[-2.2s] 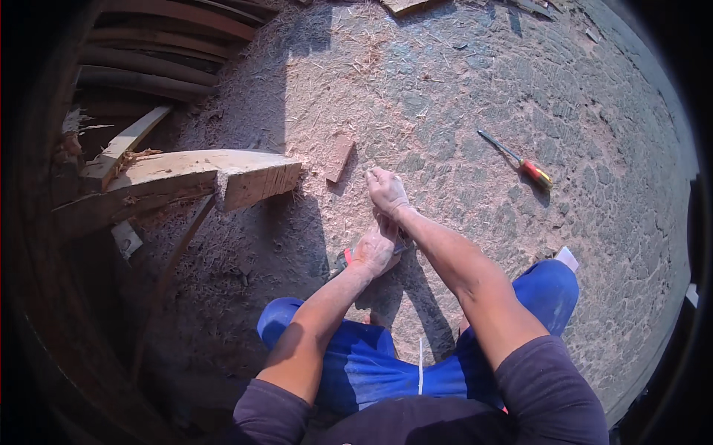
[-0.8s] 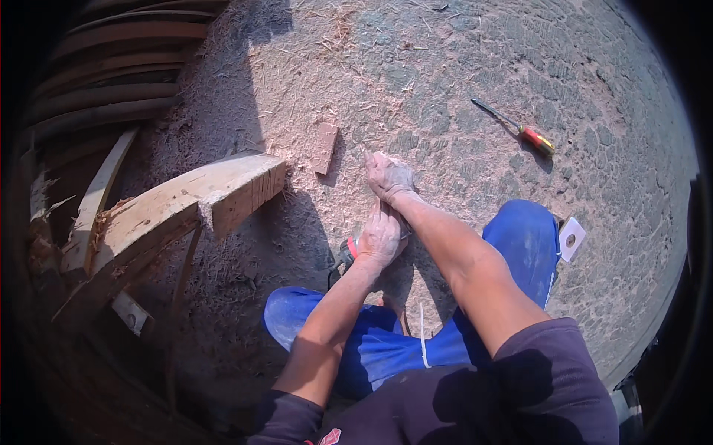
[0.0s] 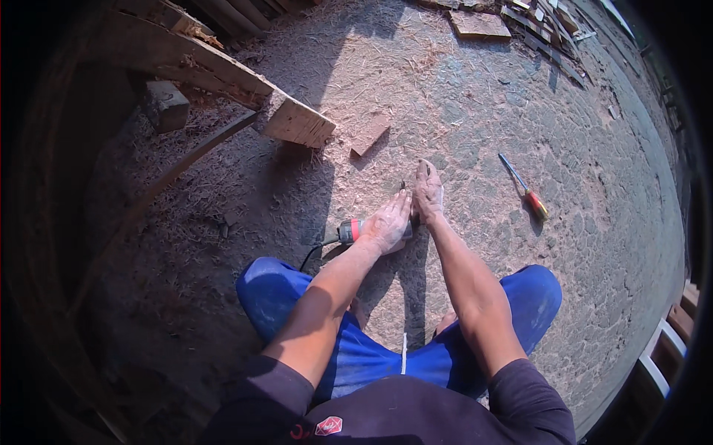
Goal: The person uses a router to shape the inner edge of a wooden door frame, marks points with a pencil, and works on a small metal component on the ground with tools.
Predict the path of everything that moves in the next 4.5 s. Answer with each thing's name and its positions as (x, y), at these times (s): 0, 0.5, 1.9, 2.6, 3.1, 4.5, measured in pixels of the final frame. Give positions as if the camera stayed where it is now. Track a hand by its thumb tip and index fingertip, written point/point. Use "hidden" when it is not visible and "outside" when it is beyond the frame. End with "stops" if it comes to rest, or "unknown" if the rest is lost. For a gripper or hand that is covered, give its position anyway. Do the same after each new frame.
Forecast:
trim router with red band: (359, 230) (358, 231) (359, 230) (354, 233) (346, 238) (348, 239)
small metal wrench: (417, 211) (420, 201) (411, 189) hidden hidden hidden
left hand: (399, 234)/(406, 198) (399, 222)/(405, 200) (403, 234)/(407, 204) (404, 235)/(404, 214) (397, 245)/(398, 223) (394, 247)/(396, 235)
right hand: (419, 163)/(421, 161) (421, 158)/(418, 163) (416, 170)/(409, 185) (400, 171)/(402, 183) (393, 179)/(392, 190) (388, 184)/(389, 194)

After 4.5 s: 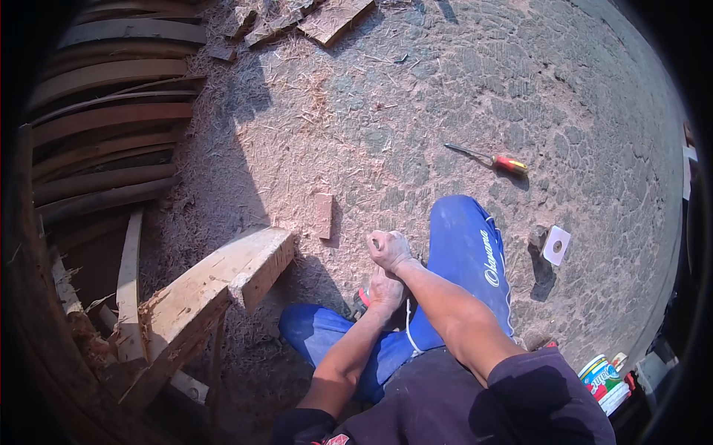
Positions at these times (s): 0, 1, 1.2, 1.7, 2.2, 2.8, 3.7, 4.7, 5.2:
trim router with red band: (365, 298) (364, 294) (364, 300) (366, 293) (378, 280) (376, 289) (353, 300) (436, 319) (431, 326)
clear plastic router base: hidden hidden hidden hidden hidden hidden hidden (523, 240) (463, 297)
small metal wrench: hidden hidden hidden hidden (381, 244) (384, 225) hidden hidden hidden
left hand: (405, 280)/(401, 268) (404, 277)/(400, 266) (404, 276)/(400, 264) (406, 270)/(398, 247) (398, 274)/(389, 253) (386, 299)/(378, 266) (349, 290)/(346, 269) (453, 336)/(439, 291) (451, 339)/(431, 291)
right hand: (366, 239)/(373, 243) (365, 239)/(368, 241) (365, 238)/(369, 241) (364, 231)/(371, 233) (386, 238)/(391, 232) (395, 225)/(396, 214) (576, 277)/(580, 275) (574, 245)/(540, 161) (482, 303)/(449, 236)

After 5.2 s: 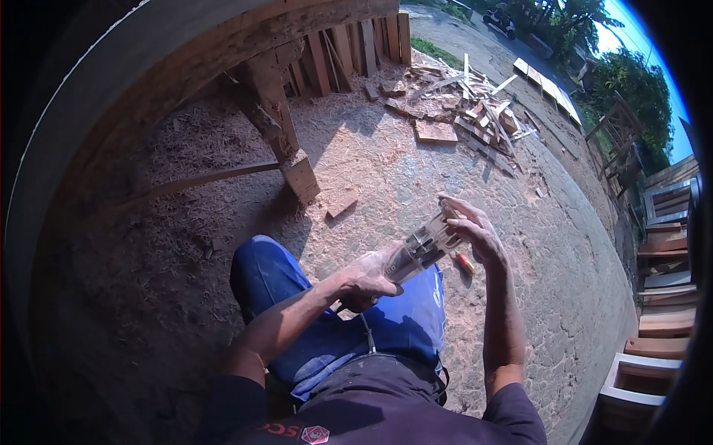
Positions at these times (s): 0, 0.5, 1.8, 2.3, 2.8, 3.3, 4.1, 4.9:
trim router with red band: (390, 273) (363, 276) (346, 329) hidden hidden hidden hidden hidden
clear plastic router base: (435, 238) (390, 239) (386, 290) hidden hidden hidden hidden hidden
screwdriver with red and yellow handle: (461, 260) (461, 260) (409, 251) (229, 428) hidden hidden hidden (44, 249)
left hand: (398, 290)/(407, 245) (388, 283)/(380, 240) (370, 359)/(357, 335) unknown
right hand: (452, 222)/(445, 199) (414, 217)/(402, 210) (407, 273)/(408, 272) unknown

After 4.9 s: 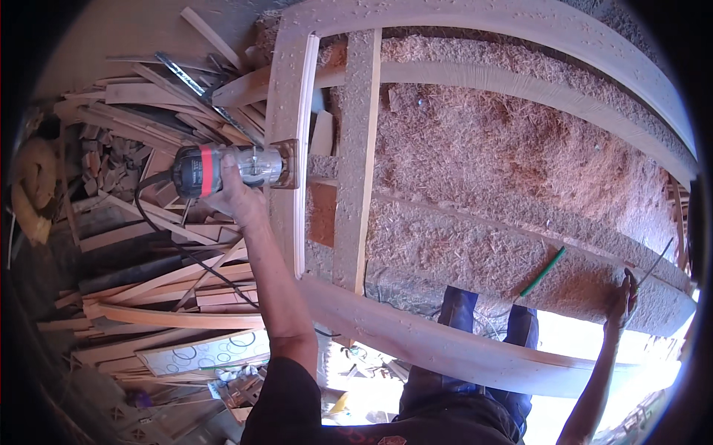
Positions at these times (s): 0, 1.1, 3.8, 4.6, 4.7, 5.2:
trim router with red band: (226, 169) (240, 174) (239, 180) (480, 330) (503, 354) (507, 413)
clear plastic router base: (275, 165) (281, 171) (284, 172) (544, 319) (564, 340) (559, 397)
screwdriver with red and yellow handle: (639, 284) hidden hidden (590, 306) (606, 328) (591, 371)
left hand: (229, 158)/(203, 157) (242, 180)/(232, 155) (246, 187)/(234, 162) (480, 345)/(493, 293) (502, 370)/(517, 316) (513, 440)/(525, 402)

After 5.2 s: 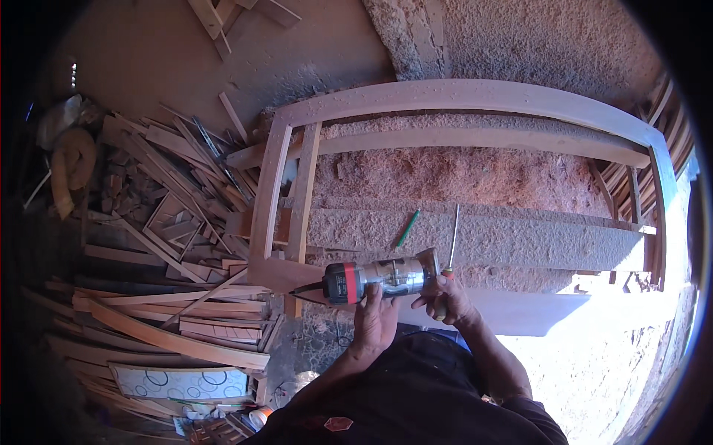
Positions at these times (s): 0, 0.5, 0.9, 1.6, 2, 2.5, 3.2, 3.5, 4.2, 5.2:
trim router with red band: (372, 280) (417, 296) (406, 319) (391, 324) (393, 327) (395, 328) (396, 334) (398, 335) (400, 336) (395, 343)
clear plastic router base: (417, 274) (462, 286) (432, 290) (394, 286) (395, 287) (397, 289) (398, 298) (398, 298) (401, 300) (396, 307)
screwdriver with red and yellow handle: (450, 263) (490, 271) (461, 258) (461, 327) (458, 346) (455, 345) (464, 347) (464, 343) (477, 335) (479, 338)
left hand: (374, 287)/(381, 268) (231, 306)/(282, 286) (396, 325)/(417, 309) (380, 332)/(405, 315) (373, 312)/(406, 317) (377, 313)/(406, 317) (385, 324)/(403, 320) (387, 323)/(402, 318) (390, 328)/(404, 317) (403, 355)/(401, 323)
right hand: (441, 278)/(421, 284) (487, 293)/(452, 285) (455, 285)/(440, 282) (483, 345)/(484, 326) (487, 356)/(482, 350) (483, 355)/(478, 349) (487, 359)/(488, 343) (486, 358)/(485, 344) (507, 336)/(516, 317) (510, 346)/(521, 332)

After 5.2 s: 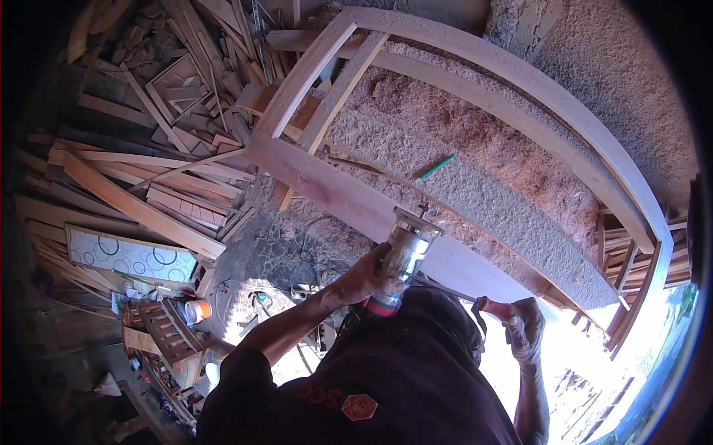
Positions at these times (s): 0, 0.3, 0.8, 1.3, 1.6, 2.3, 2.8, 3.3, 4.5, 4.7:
trim router with red band: (397, 270) (391, 272) (395, 273) (392, 268) (397, 275) (391, 267) (386, 264) (382, 269) (374, 277) (370, 277)
clear plastic router base: (413, 233) (407, 233) (415, 235) (409, 230) (418, 239) (414, 234) (399, 228) (397, 230) (388, 236) (380, 235)
screwdriver with red and yellow handle: (477, 301) (473, 304) (472, 315) (464, 305) (469, 304) (462, 302) (449, 303) (443, 303) (439, 301) (433, 298)
left hand: (402, 287)/(409, 253) (390, 271)/(399, 253) (395, 259)/(408, 254) (391, 256)/(403, 250) (395, 257)/(404, 256) (405, 255)/(402, 253) (390, 247)/(389, 245) (392, 255)/(389, 249) (383, 255)/(381, 259) (378, 257)/(375, 258)
right hand: (507, 322)/(513, 314) (496, 326)/(512, 309) (484, 337)/(481, 322) (482, 330)/(476, 314) (492, 320)/(484, 309) (492, 322)/(479, 309) (474, 320)/(467, 306) (471, 323)/(454, 314) (473, 323)/(449, 307) (471, 320)/(445, 304)

